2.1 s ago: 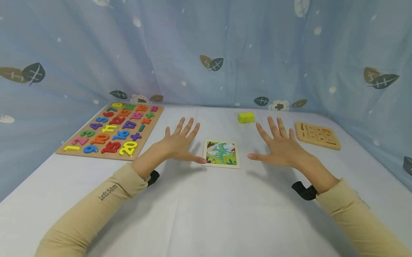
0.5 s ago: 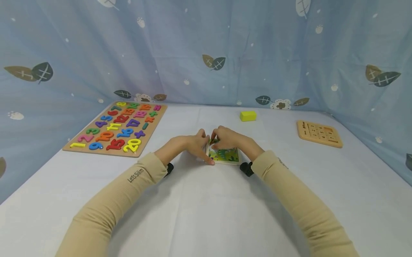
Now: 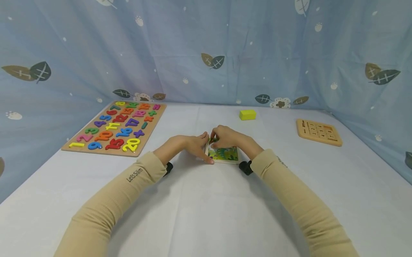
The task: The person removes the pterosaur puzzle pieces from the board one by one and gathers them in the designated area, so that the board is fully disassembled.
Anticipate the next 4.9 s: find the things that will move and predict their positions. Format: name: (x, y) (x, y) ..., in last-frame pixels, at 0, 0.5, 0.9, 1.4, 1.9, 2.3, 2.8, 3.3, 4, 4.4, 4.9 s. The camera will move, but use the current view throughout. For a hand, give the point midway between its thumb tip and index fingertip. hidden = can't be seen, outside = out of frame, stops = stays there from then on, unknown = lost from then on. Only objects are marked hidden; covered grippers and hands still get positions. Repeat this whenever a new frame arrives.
jigsaw corner piece with brown and yellow patch: (214, 140) (214, 140) (213, 140) (213, 138) (224, 135) (234, 136) (244, 137) (249, 141) hidden hidden hidden
right hand: (210, 143) (210, 143) (209, 143) (208, 142) (220, 140) (230, 140) (240, 141) (247, 144) (229, 141) (219, 143) (219, 144)

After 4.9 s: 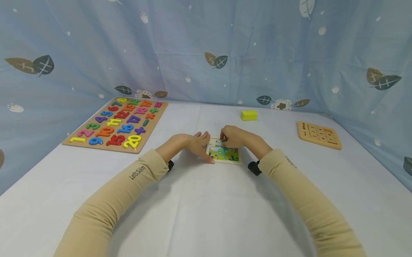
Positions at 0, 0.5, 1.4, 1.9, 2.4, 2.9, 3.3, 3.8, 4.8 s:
jigsaw edge piece, pale blue with teal marks: (224, 141) (224, 140) (225, 136) (235, 134) (247, 136) (256, 140) (264, 143) (264, 145) hidden
right hand: (220, 143) (220, 142) (221, 140) (233, 138) (245, 140) (257, 142) (262, 144) (263, 147) (235, 144)

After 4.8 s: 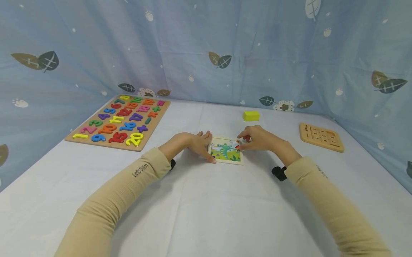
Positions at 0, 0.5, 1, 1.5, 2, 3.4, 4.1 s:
jigsaw corner piece, pale blue with red patch: (236, 144) (236, 144) (236, 142) (238, 142) (238, 142) (256, 137) (277, 145)
right hand: (237, 144) (231, 146) (232, 147) (234, 146) (232, 144) (252, 141) (273, 143)

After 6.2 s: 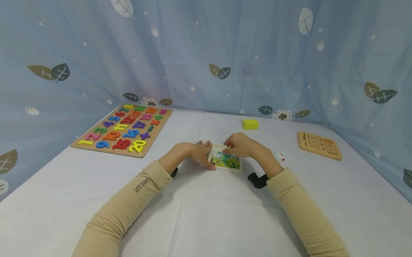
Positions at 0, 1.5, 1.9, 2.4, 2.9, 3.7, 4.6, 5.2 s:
jigsaw edge piece, pale blue and white: (216, 155) (218, 146) (231, 150) (247, 158) (250, 162) (255, 162) stops
right hand: (222, 150) (212, 150) (226, 155) (244, 163) (249, 166) (250, 161) (221, 158) (221, 158)

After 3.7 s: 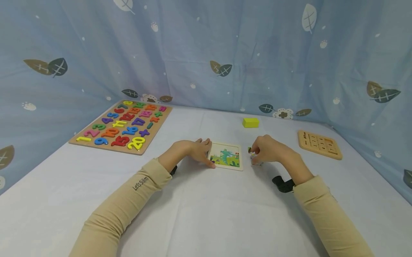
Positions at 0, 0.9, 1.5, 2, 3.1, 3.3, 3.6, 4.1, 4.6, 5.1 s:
jigsaw piece with teal pterosaur body: (226, 155) (225, 153) (225, 152) (225, 150) (229, 147) (233, 147) (245, 149) (259, 152) (269, 157) (271, 160)
right hand: (250, 160) (221, 156) (221, 156) (220, 155) (225, 153) (228, 153) (240, 155) (255, 159) (265, 163) (266, 166)

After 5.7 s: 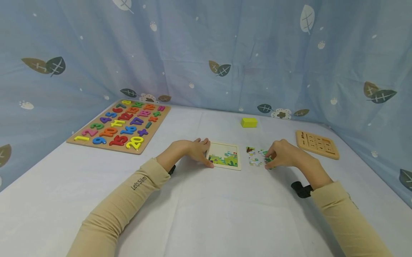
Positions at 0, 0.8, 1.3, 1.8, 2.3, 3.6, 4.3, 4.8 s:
right hand: (265, 165) (259, 158) (236, 155) (228, 156) (226, 156) (227, 157) (227, 155) (233, 155)

